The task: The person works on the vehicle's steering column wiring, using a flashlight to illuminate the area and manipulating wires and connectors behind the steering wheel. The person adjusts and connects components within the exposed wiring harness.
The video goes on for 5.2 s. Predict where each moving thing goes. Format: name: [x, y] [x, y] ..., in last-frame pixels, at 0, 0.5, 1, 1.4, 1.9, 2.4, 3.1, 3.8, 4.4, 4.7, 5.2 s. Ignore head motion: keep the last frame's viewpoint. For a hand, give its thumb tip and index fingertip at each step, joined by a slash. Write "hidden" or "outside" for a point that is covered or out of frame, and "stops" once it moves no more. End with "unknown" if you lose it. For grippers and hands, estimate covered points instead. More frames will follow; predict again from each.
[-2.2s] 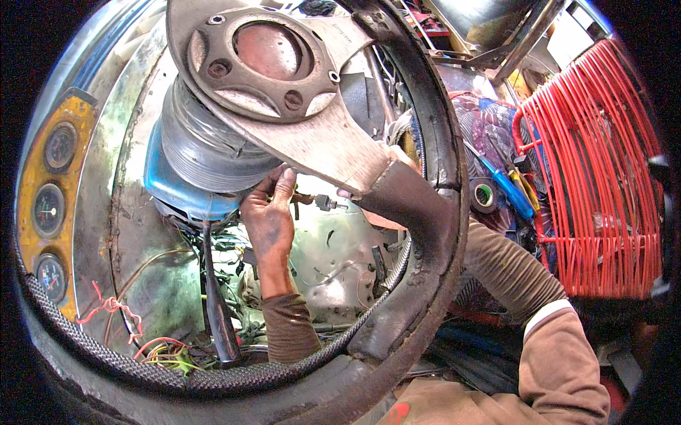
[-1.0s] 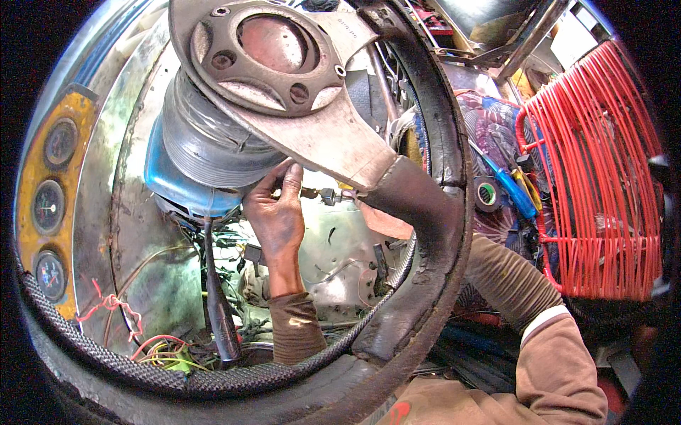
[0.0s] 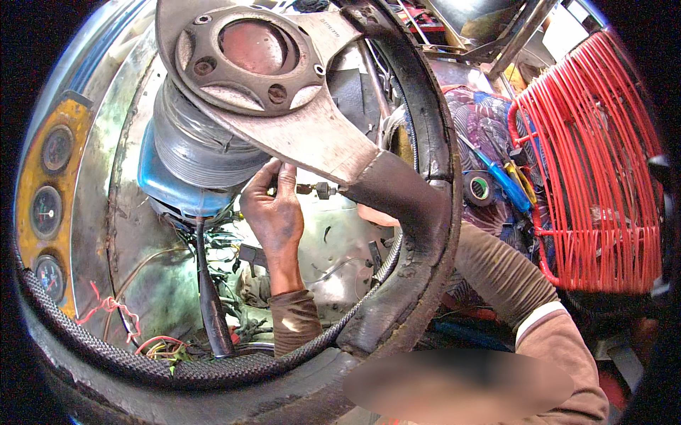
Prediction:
yellow-handled wire cutters: hidden hidden hidden hidden [326, 182] [326, 183] [326, 184] hidden hidden [314, 166] hidden
left hand: [290, 162]/[284, 155] [290, 164]/[287, 161] [287, 164]/[284, 159] [288, 160]/[286, 158] [287, 165]/[281, 159] [288, 164]/[282, 155] [293, 164]/[284, 156] [298, 163]/[293, 158] [293, 157]/[292, 156] [294, 161]/[292, 159] [297, 164]/[293, 166]
right hand: [348, 183]/[324, 158] [347, 178]/[328, 151] [349, 176]/[334, 151] [348, 180]/[335, 158] [346, 202]/[338, 180] [342, 189]/[338, 169] [340, 200]/[331, 175] [323, 180]/[317, 159] [337, 184]/[326, 169] [329, 189]/[321, 177] [327, 177]/[322, 153]

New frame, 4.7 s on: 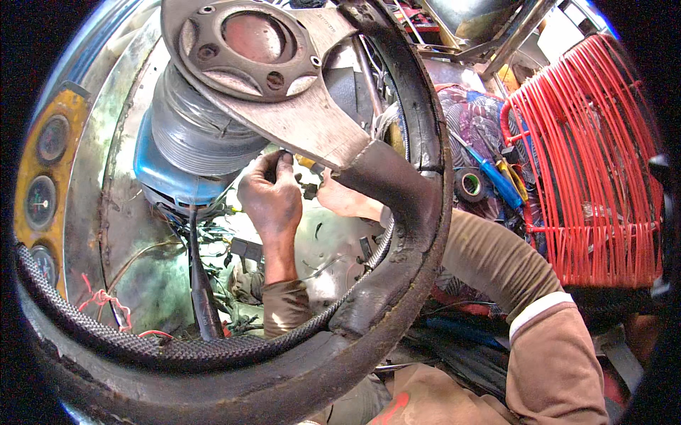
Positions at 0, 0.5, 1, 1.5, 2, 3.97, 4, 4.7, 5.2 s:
small black connector with wires: [310, 190] [312, 180] [318, 183] [315, 186] [314, 186] [315, 189] [314, 188] [316, 175] [303, 176]
right hand: [322, 184]/[313, 173] [319, 172]/[315, 148] [339, 172]/[344, 166] [335, 174]/[331, 156] [338, 176]/[338, 149] [330, 181]/[314, 159] [330, 181]/[314, 159] [327, 173]/[318, 158] [318, 177]/[308, 161]

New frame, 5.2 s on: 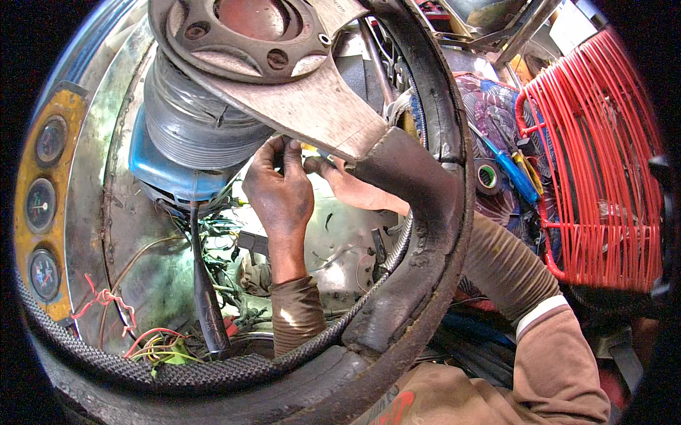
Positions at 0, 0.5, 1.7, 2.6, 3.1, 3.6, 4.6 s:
yellow-handled wire cutters: [309, 148] [311, 152] hidden [336, 160] [334, 162] [335, 161] [499, 234]
small black connector with wires: [312, 166] [316, 166] [325, 176] [322, 180] [320, 183] [320, 181] [327, 165]
right hand: [328, 167]/[317, 151] [328, 167]/[314, 149] [344, 176]/[330, 149] [340, 178]/[331, 144] [340, 181]/[330, 150] [354, 190]/[337, 160] [483, 192]/[486, 180]

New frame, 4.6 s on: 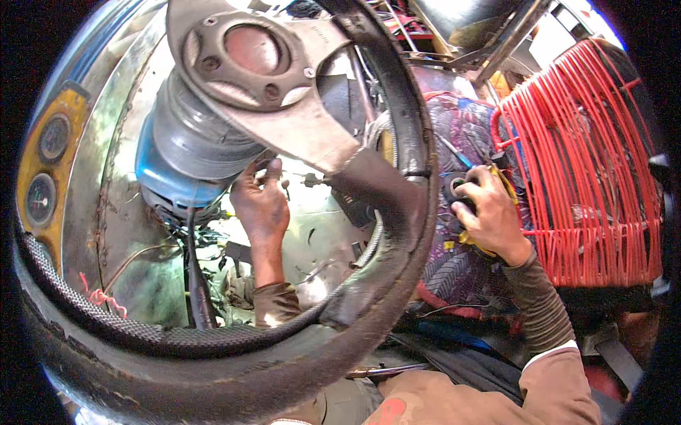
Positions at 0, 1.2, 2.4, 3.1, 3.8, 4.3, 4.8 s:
black electrical tape roll: [461, 188] [291, 168] hidden hidden hidden hidden [436, 178]
small black connector with wires: [311, 181] [302, 190] hidden hidden hidden hidden [286, 194]
right hand: [458, 204]/[461, 193] [305, 182]/[303, 163] [295, 176]/[288, 151] [291, 193]/[282, 167] [298, 174]/[300, 149] [358, 212]/[360, 194] [494, 167]/[503, 165]

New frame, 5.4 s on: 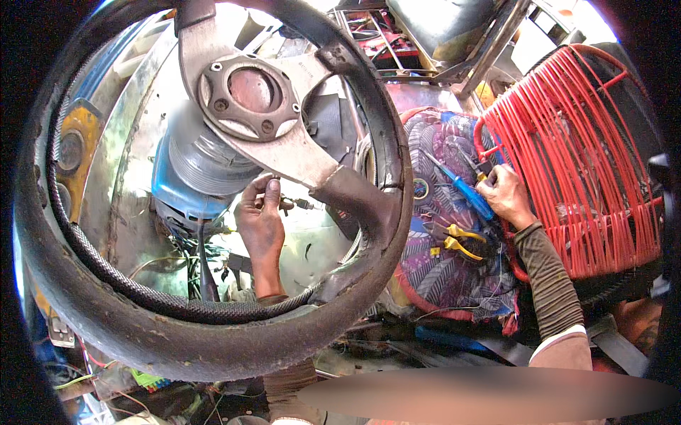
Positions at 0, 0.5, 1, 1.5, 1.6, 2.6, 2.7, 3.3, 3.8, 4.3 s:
yellow and black long-nose pliers: [483, 180] [481, 173] [290, 197] [278, 202] [277, 203] [279, 201] [279, 201] [379, 184] [456, 176] [456, 176]
small black connector with wires: [301, 204] [299, 213] [295, 220] [292, 220] [292, 219] [293, 219] [293, 219] [294, 217] hidden hidden
left hand: [275, 180]/[277, 178] [268, 185]/[275, 184] [261, 193]/[263, 187] [254, 197]/[260, 188] [253, 198]/[261, 187] [247, 198]/[258, 186] [248, 197]/[258, 186] [259, 193]/[266, 185] [270, 195]/[271, 189] [279, 201]/[277, 199]
right hand: [480, 184]/[494, 184] [467, 178]/[480, 180] [331, 199]/[332, 170] [325, 205]/[320, 190] [327, 205]/[321, 191] [321, 203]/[311, 179] [321, 203]/[316, 174] [336, 206]/[327, 191] [384, 217]/[379, 195] [305, 212]/[301, 198]

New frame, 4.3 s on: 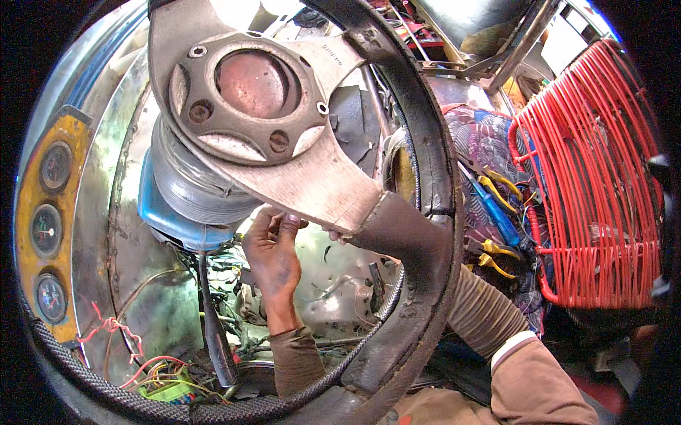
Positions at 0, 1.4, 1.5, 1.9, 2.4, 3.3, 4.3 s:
left hand: [296, 210]/[294, 206] [295, 207]/[284, 202] [293, 208]/[283, 201] [299, 212]/[295, 204] [294, 203]/[291, 196] [318, 209]/[314, 196] [320, 210]/[312, 199]
right hand: [326, 222]/[321, 204] [323, 210]/[319, 204] [326, 212]/[321, 206] [333, 209]/[331, 209] [320, 228]/[316, 218] [326, 208]/[328, 197] [322, 207]/[331, 196]

